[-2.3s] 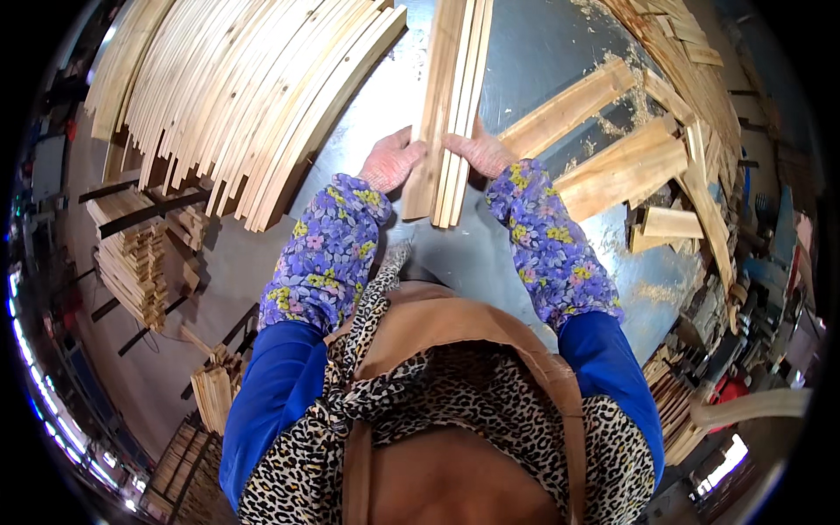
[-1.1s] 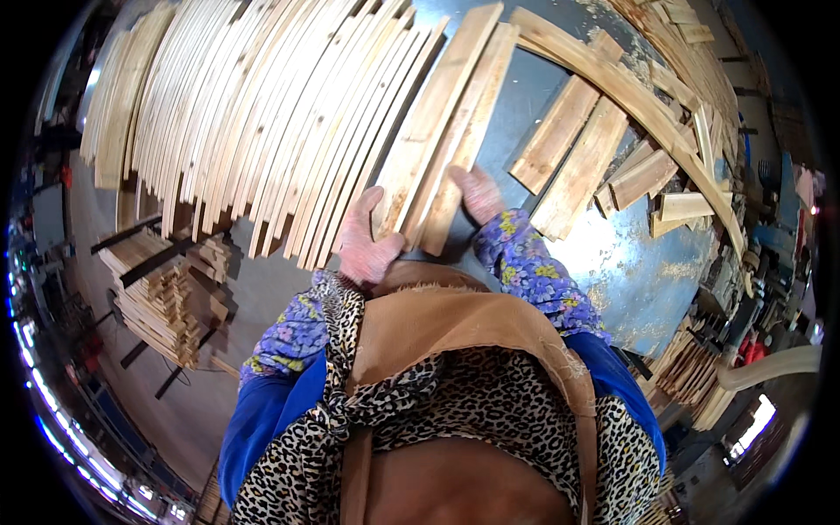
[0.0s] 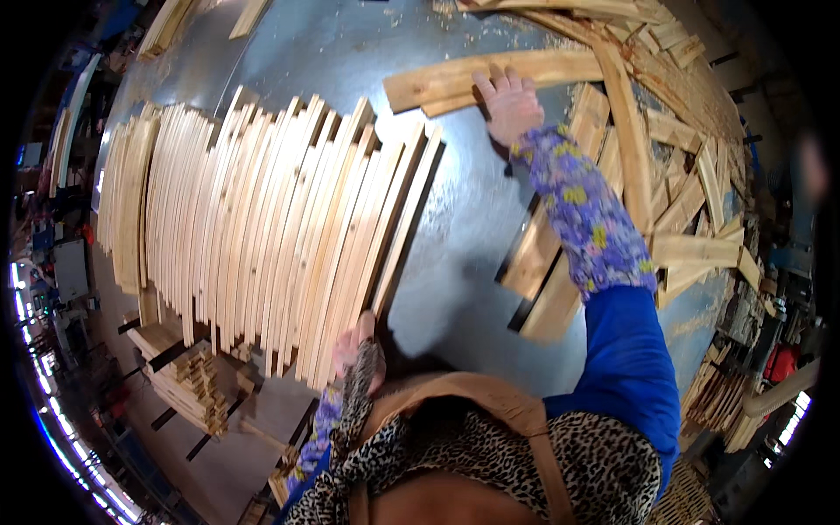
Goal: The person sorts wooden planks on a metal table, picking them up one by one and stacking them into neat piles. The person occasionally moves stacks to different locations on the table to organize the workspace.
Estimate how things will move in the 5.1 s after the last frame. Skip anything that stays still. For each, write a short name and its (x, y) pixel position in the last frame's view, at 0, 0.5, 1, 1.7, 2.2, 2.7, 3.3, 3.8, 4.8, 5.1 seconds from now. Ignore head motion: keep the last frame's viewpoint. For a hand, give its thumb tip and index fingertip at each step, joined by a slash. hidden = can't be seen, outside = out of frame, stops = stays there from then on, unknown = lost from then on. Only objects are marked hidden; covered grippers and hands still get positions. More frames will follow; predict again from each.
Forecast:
small bundle of wooden planks: (400, 217) (409, 217) (412, 239) (412, 239) (412, 239) (412, 239) hidden hidden hidden hidden
long wooden plank: (492, 72) (553, 27) (332, 208) (156, 203) (156, 203) hidden hidden hidden hidden hidden
wide wooden plank: hidden hidden hidden (441, 248) (233, 245) (131, 263) (135, 251) stops
large stack of planks: (302, 230) (302, 230) (302, 230) (302, 230) (302, 230) (302, 230) (366, 238) (358, 254) (311, 129) (347, 267)
left hand: (371, 340)/(368, 319) (399, 332)/(380, 314) (290, 323)/(279, 297) (175, 271)/(159, 263) (239, 258)/(230, 231) (154, 286)/(137, 293) (281, 358)/(287, 349) (212, 239)/(244, 229) (86, 224)/(91, 177) (212, 259)/(220, 240)
right hand: (491, 120)/(473, 87) (545, 11)/outside (410, 190)/(430, 186) (455, 212)/(442, 213) (272, 253)/(267, 225) (400, 252)/(416, 236) (489, 198)/(490, 200) (491, 178)/(474, 179) (624, 136)/(558, 88) (519, 298)/(497, 272)

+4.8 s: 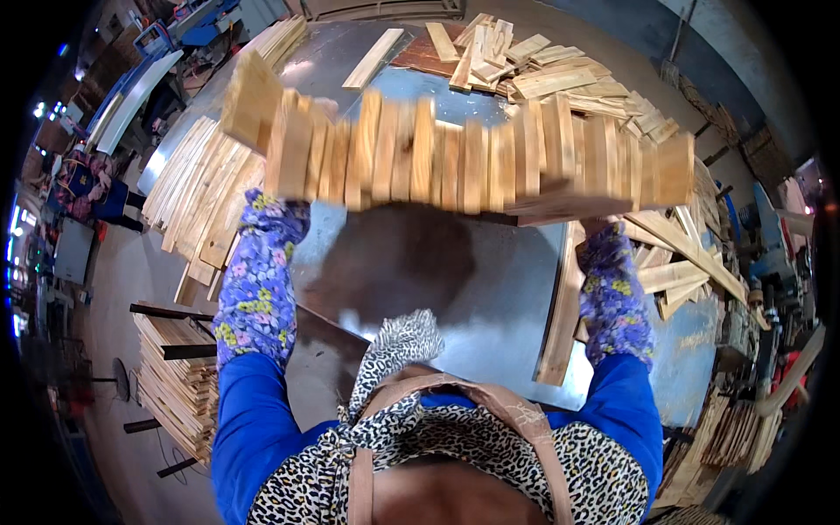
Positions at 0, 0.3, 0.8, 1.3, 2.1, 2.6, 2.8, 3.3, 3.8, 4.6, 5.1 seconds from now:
large stack of planks: (459, 151) (431, 280) (445, 284) (388, 254) (401, 267) stops
wide tan plank: hidden hidden hidden hidden hidden (561, 268) (533, 277) (511, 237) (387, 260) (383, 250) (383, 250)
pair of long planks: hidden (472, 156) (472, 156) (472, 156) (434, 152) (460, 165) (460, 165) (460, 165) (416, 142) (531, 251) (494, 243)
left hand: (282, 120)/(300, 94) (323, 238)/(331, 228) (333, 280)/(338, 269) (460, 333)/(442, 293) (452, 321)/(446, 311) (496, 342)/(487, 308) (519, 332)/(517, 324) (517, 294)/(506, 274) (449, 243)/(452, 242) (520, 305)/(510, 299) (476, 350)/(474, 314)
right hand: (621, 154)/(593, 139) (576, 275)/(557, 267) (529, 331)/(516, 322) (482, 287)/(481, 278) (501, 187)/(497, 151) (570, 242)/(559, 246) (546, 253)/(534, 250) (525, 222)/(509, 222) (458, 177)/(452, 147) (552, 284)/(545, 277) (548, 231)/(560, 211)

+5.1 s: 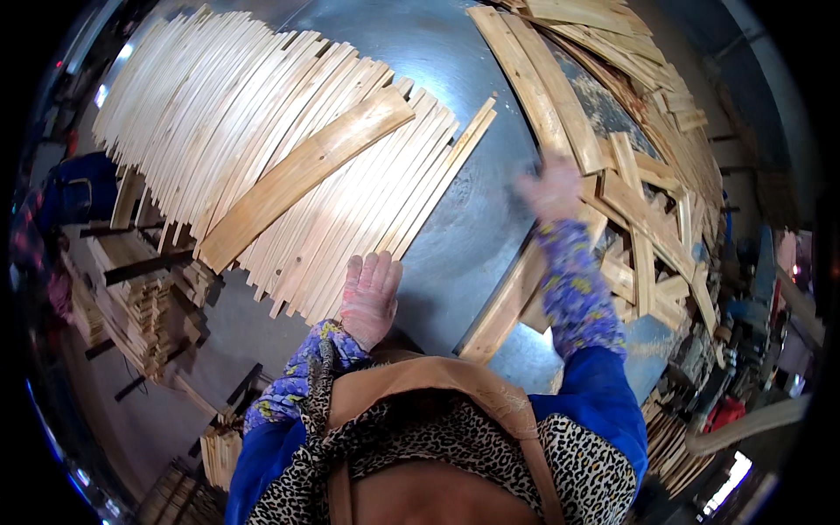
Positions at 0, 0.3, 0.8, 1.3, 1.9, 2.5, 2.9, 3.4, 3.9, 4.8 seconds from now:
tan plank with knots: hidden hidden hidden hidden hidden (459, 152) (430, 189) (317, 157) (291, 153) (291, 153)
long light plank: (562, 92) (552, 90) (508, 204) (458, 188) (458, 188) hidden hidden hidden hidden hidden
long light plank: (522, 81) (522, 81) (522, 81) (517, 88) (487, 184) (437, 256) (437, 256) (437, 256) (430, 207) (447, 178)
left hand: (394, 303)/(398, 262) (387, 300)/(386, 260) (394, 288)/(395, 265) (393, 296)/(396, 260) (389, 298)/(386, 264) (421, 234)/(424, 208) (380, 202)/(400, 182) (340, 181)/(355, 137) (410, 322)/(403, 310) (441, 292)/(428, 279)
right hand: (520, 185)/(543, 165) (548, 171)/(573, 151) (453, 311)/(469, 294) (508, 176)/(540, 154) (430, 213)/(442, 211) (431, 179)/(449, 155) (464, 138)/(479, 133) (441, 129)/(455, 96) (421, 228)/(443, 214) (601, 177)/(606, 165)

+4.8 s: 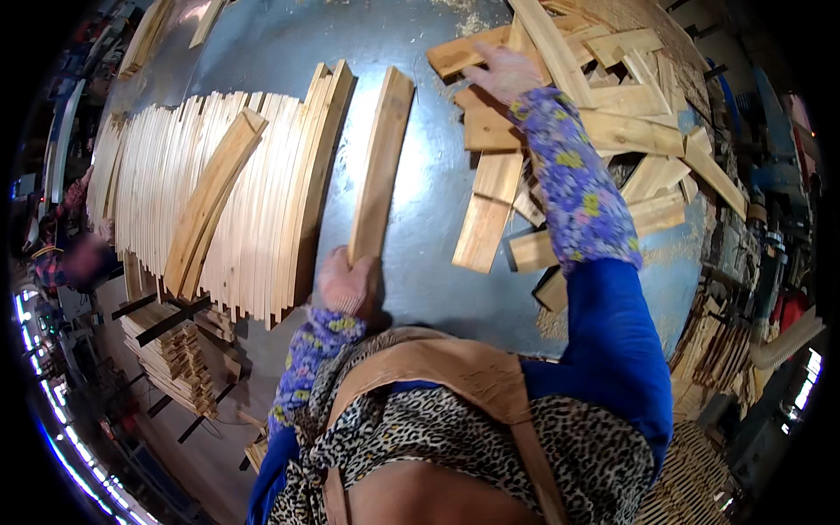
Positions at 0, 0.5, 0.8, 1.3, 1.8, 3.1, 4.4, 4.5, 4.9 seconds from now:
brown wooden plank: (381, 164) (340, 145) (384, 68) (384, 68) (384, 68) (384, 68) hidden hidden hidden
orange-tinted plank: (470, 52) (495, 43) (495, 43) (472, 46) (397, 171) (372, 166) hidden hidden hidden
pale whitish plank: (551, 46) (551, 46) (533, 40) (580, 68) (495, 108) stops
broad tan plank: hidden (503, 139) (503, 139) (503, 139) (475, 155) (436, 204) (393, 129) (387, 128) (394, 143)
pair of wooden planks: hidden hidden hidden hidden hidden hidden (341, 110) (331, 97) outside
left hand: (359, 259)/(347, 252) (309, 268)/(298, 241) (407, 150)/(398, 112) (434, 88)/(436, 98) (390, 250)/(381, 238) (406, 246)/(380, 201) (338, 219)/(305, 177) (317, 193)/(287, 156) (213, 17)/(185, 11)
right hand: (465, 68)/(474, 54) (551, 240)/(553, 225) (544, 145)/(562, 110) (572, 140)/(572, 122) (426, 228)/(453, 187) (508, 265)/(483, 231) (439, 202)/(464, 169) (439, 204)/(465, 172) (430, 238)/(451, 198)

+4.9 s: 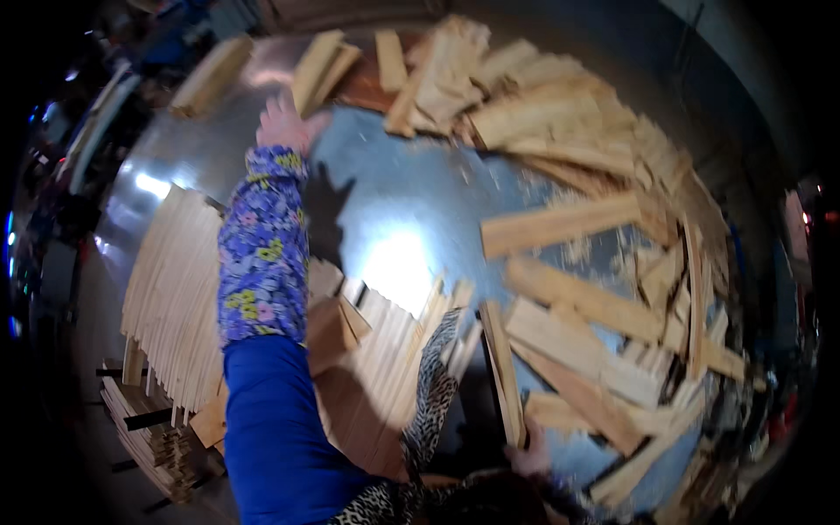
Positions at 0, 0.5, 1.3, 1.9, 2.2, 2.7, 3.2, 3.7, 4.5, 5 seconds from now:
pale whitish plank: (584, 352) (584, 352) (584, 352) (590, 416) (586, 402) (539, 433) (553, 397) (435, 391) (443, 404) (443, 404)
broad tan plank: (503, 374) (478, 319) (498, 358) outside (587, 524) (583, 514) hidden hidden hidden hidden
pair of wooden planks: (322, 72) (318, 94) stops
wide wooden plank: hidden hidden hidden (632, 398) (632, 398) (632, 398) (632, 398) (632, 398) (635, 466) outside
golden plank with knot: hidden hidden hidden hidden hidden hidden (549, 480) (549, 480) (549, 480) (554, 463)
left hand: (330, 128)/(294, 95) (508, 409)/(506, 391) (502, 397)/(505, 374) (545, 463)/(550, 428) (547, 458)/(551, 428) (526, 482)/(537, 446) (493, 487)/(481, 471) (394, 471)/(386, 448) (463, 471)/(470, 440) (485, 469)/(493, 433)
right hand: (503, 448)/(527, 415) (515, 392)/(522, 371) (556, 431)/(575, 410) outside (563, 523)/outside (567, 509)/(566, 516) (608, 497)/(610, 497) (616, 426)/(633, 411) (593, 520)/(603, 498) outside

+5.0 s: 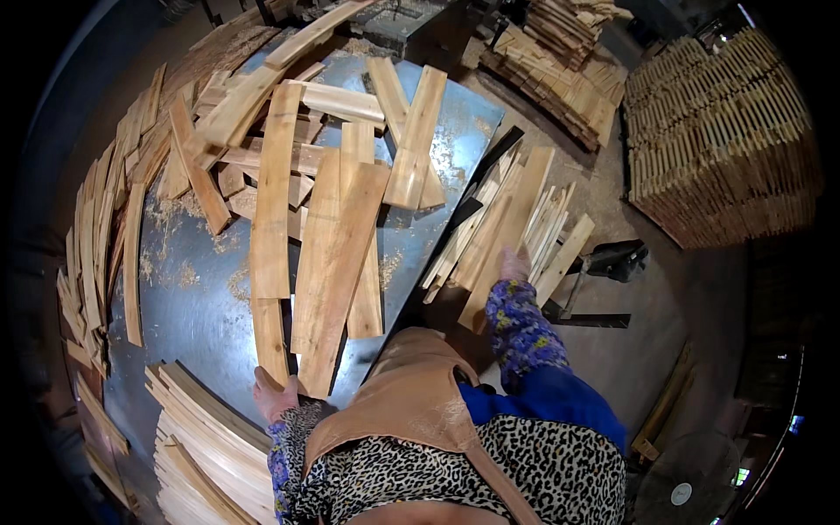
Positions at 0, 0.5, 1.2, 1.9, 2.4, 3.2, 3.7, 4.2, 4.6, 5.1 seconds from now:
wide wooden plank: (509, 230) (478, 240) hidden hidden hidden hidden hidden hidden hidden hidden
golden plank with knot: (270, 328) (265, 328) (226, 398) (217, 410) hidden hidden hidden hidden hidden hidden
reddish wooden plank: (344, 276) (344, 276) (270, 299) (222, 395) (237, 413) hidden hidden hidden hidden hidden
light yellow plank: hidden hidden (315, 309) (255, 358) (218, 389) (189, 438) (190, 449) stops
long golden plank: hidden hidden hidden (308, 275) (308, 275) (308, 275) (308, 275) (228, 347) (229, 393) (223, 402)
long golden plank: hidden hidden hidden (330, 232) (330, 232) (330, 232) (355, 249) (307, 278) (320, 269) (191, 340)
left hand: (295, 378)/(257, 366) (312, 405)/(266, 406) (259, 432)/(280, 413) (304, 436)/(276, 434) (312, 419)/(293, 429) (271, 478)/(253, 471) (299, 373)/(274, 356) (273, 396)/(264, 383) (283, 425)/(264, 421) (285, 395)/(246, 400)
right hand: (510, 242)/(513, 231) (464, 273)/(463, 260) (288, 302)/(294, 293) (245, 343)/(238, 318) (338, 163)/(334, 129) (279, 439)/(261, 410) (361, 232)/(367, 232) (325, 265)/(350, 252) (322, 255)/(332, 233) (257, 375)/(257, 365)

